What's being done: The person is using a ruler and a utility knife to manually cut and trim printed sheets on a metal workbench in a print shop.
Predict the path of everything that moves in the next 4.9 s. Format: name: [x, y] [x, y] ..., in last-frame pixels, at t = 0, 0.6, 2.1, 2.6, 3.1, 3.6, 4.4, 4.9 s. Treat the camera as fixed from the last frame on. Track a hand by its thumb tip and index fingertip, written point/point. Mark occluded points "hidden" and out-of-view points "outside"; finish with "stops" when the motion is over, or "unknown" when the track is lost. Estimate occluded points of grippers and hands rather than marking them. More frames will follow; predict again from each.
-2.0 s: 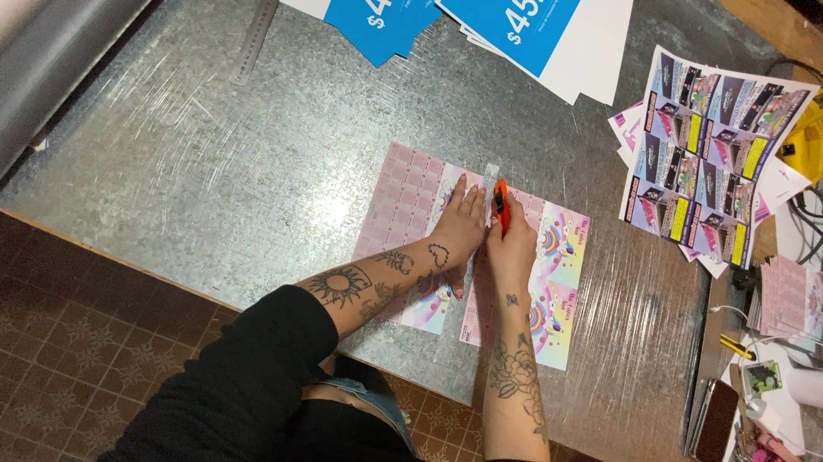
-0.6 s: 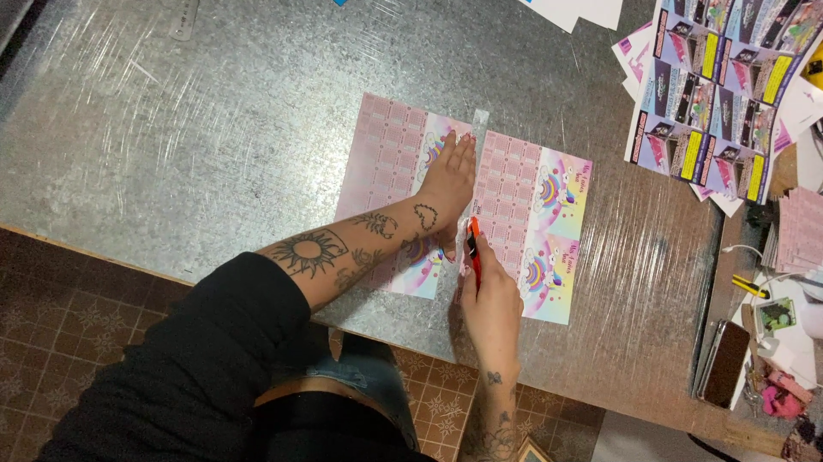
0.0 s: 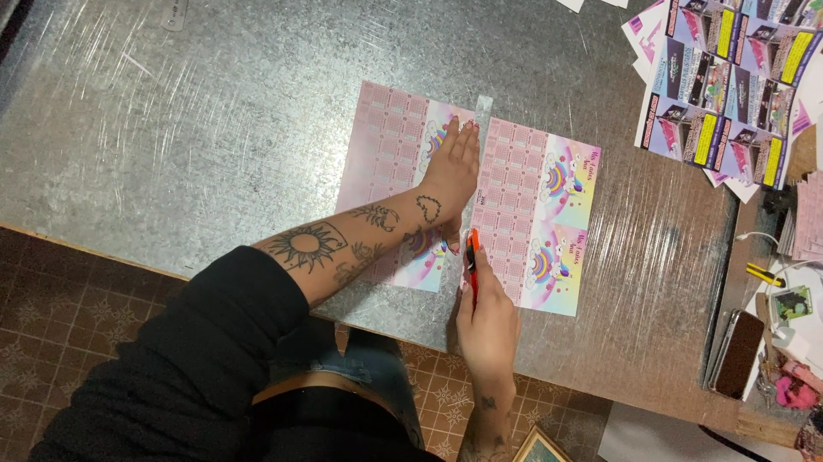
orange utility knife: [473, 259] [466, 300] [459, 331] [510, 155] [499, 141] [498, 147] [484, 201] [480, 228]
left hand: [457, 215]/[479, 149] [476, 189]/[478, 140] [453, 247]/[484, 133] [456, 197]/[482, 148] [459, 190]/[480, 148] [462, 188]/[481, 148] [464, 182]/[480, 147] [463, 176]/[480, 148]
right hand: [469, 285]/[480, 250] [460, 330]/[474, 296] [457, 365]/[466, 328] [508, 183]/[520, 147] [498, 166]/[506, 135] [494, 170]/[501, 139] [483, 230]/[491, 194] [479, 259]/[484, 223]

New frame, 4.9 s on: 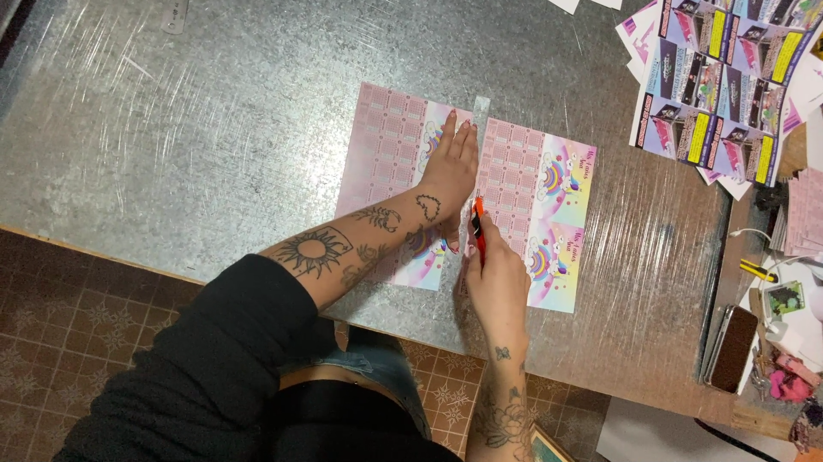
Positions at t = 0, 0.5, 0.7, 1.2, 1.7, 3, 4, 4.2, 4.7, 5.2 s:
orange utility knife: [478, 225] [474, 250] [471, 261] [465, 287] [461, 309] [482, 345] [485, 330] [485, 326] [489, 326] [600, 322]
flat metal ruler: [467, 212] [467, 215] [467, 216] [465, 219] [464, 218] [397, 244] [368, 255] [344, 289] stops
pink unicorn calendar sheet: [530, 214] [530, 214] [530, 214] [530, 214] [530, 214] [530, 214] [530, 214] [530, 214] [533, 217] [545, 206]
left hand: [462, 174]/[478, 146] [460, 176]/[478, 145] [457, 176]/[477, 145] [452, 204]/[474, 147] [450, 215]/[474, 148] [384, 267]/[399, 188] [369, 243]/[356, 167] [431, 297]/[437, 221] [473, 295]/[475, 282] [478, 265]/[476, 265]
right hand: [478, 255]/[483, 220] [479, 283]/[483, 246] [472, 289]/[479, 252] [462, 316]/[473, 281] [456, 339]/[470, 304] [481, 372]/[492, 339] [491, 354]/[495, 325] [493, 352]/[496, 324] [496, 353]/[501, 324] [571, 310]/[581, 319]

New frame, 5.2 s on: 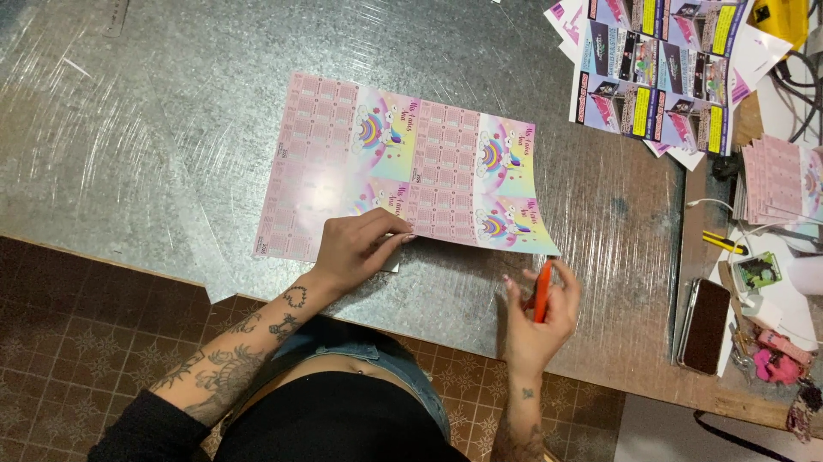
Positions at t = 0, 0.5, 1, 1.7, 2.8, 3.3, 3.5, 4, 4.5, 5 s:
orange utility knife: [543, 291] [600, 164] outside outside [426, 311] [418, 303] [421, 307] [476, 349] [468, 343] [447, 280]
flat metal ruler: [202, 218] [202, 218] [202, 218] [202, 218] [202, 218] [202, 218] [202, 218] [202, 218] [202, 218] [147, 164]
pink unicorn calendar sheet: [341, 172] [341, 172] [341, 172] [341, 172] [341, 172] [346, 174] [348, 178] [335, 157] [341, 163] [330, 152]
pink unicorn calendar sheet: [477, 177] [473, 158] [533, 53] [607, 299] [521, 235] stops
left hand: [407, 236]/[407, 236] [394, 263]/[386, 171] [392, 262]/[390, 170] [457, 263]/[465, 224] [267, 190]/[265, 170] [360, 256]/[422, 257] [357, 225]/[405, 220] [370, 110]/[378, 112] [348, 111]/[347, 72] [214, 292]/[233, 267]
right hand: [514, 283]/[523, 290] [529, 194]/[573, 202] [619, 6]/[678, 20] [809, 214]/[784, 209] [430, 333]/[447, 316] [421, 326]/[444, 311] [426, 327]/[444, 312] [455, 354]/[469, 352] [448, 341]/[455, 357] [425, 283]/[441, 298]

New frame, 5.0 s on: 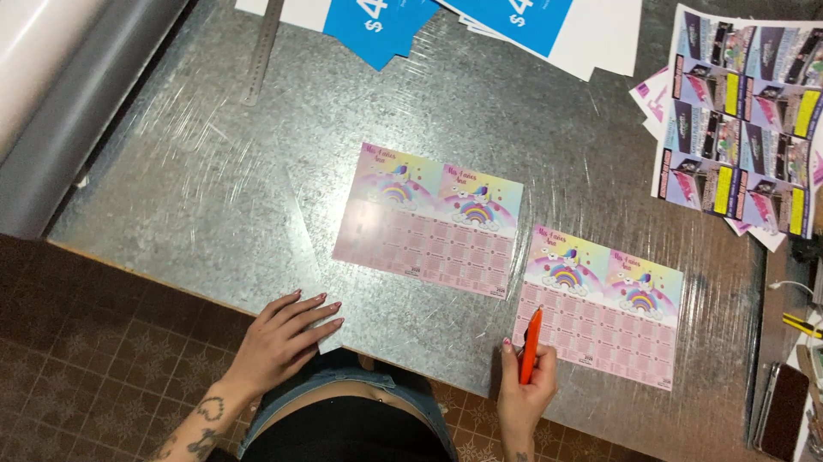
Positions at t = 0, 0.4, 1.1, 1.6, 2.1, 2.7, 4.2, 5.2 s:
orange utility knife: [530, 345] [551, 331] [478, 377] [398, 353] [400, 347] stops
flat metal ruler: [309, 244] [277, 234] [412, 220] [419, 228] [424, 222] stops
left hand: [320, 340]/[342, 321] [323, 334]/[324, 330] [384, 346]/[417, 284] [409, 267]/[434, 183] [419, 253]/[434, 180] [419, 252]/[434, 179] [410, 270]/[433, 177] [410, 270]/[433, 178]
right hand: [508, 345]/[523, 362] [526, 332]/[540, 346] [458, 375]/[433, 354] [383, 362]/[376, 321] [387, 358]/[384, 316] stops

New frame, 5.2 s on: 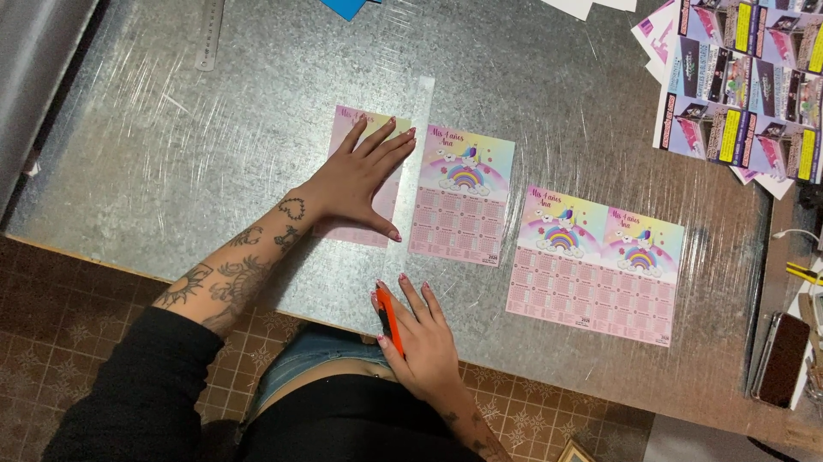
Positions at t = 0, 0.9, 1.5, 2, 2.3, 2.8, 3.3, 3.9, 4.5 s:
orange utility knife: [388, 320] [398, 315] [386, 317] [373, 317] [372, 318] [373, 317] [443, 271] [438, 144] [432, 144]
right hand: [379, 335]/[376, 292] [387, 332]/[373, 300] [381, 326]/[379, 289] [369, 327]/[371, 291] [370, 328]/[370, 291] [369, 329]/[371, 291] [432, 290]/[417, 294] [438, 168]/[443, 140] [431, 166]/[435, 141]

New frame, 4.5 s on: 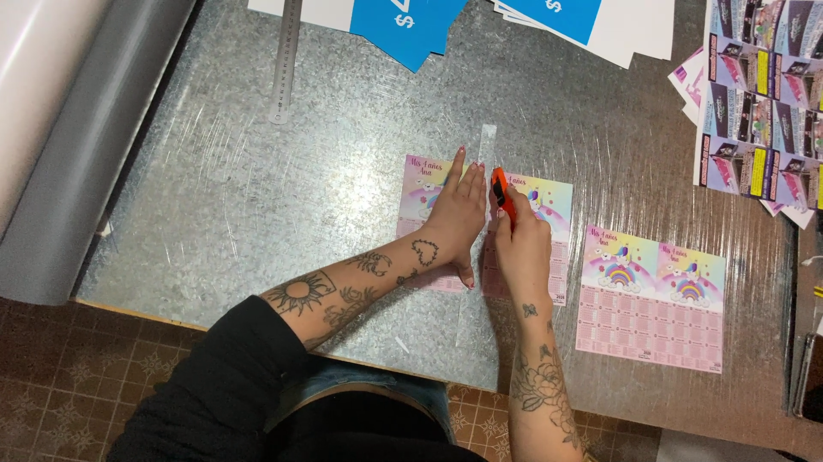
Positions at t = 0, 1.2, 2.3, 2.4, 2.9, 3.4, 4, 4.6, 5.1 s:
orange utility knife: [503, 195] [496, 214] [484, 305] [483, 313] [508, 338] [505, 193] [500, 193] [496, 234] [487, 296]
left hand: [468, 289]/[485, 186] [464, 290]/[484, 187] [460, 293]/[482, 183] [461, 294]/[483, 182] [464, 294]/[484, 182] [467, 292]/[484, 188] [463, 254]/[486, 184] [463, 285]/[483, 185] [470, 288]/[491, 175]
right hand: [503, 216]/[505, 191] [497, 244]/[501, 213] [484, 338]/[491, 304] [484, 348]/[492, 314] [511, 371]/[516, 333] [507, 219]/[513, 191] [502, 217]/[504, 189] [499, 264]/[501, 231] [491, 328]/[494, 294]

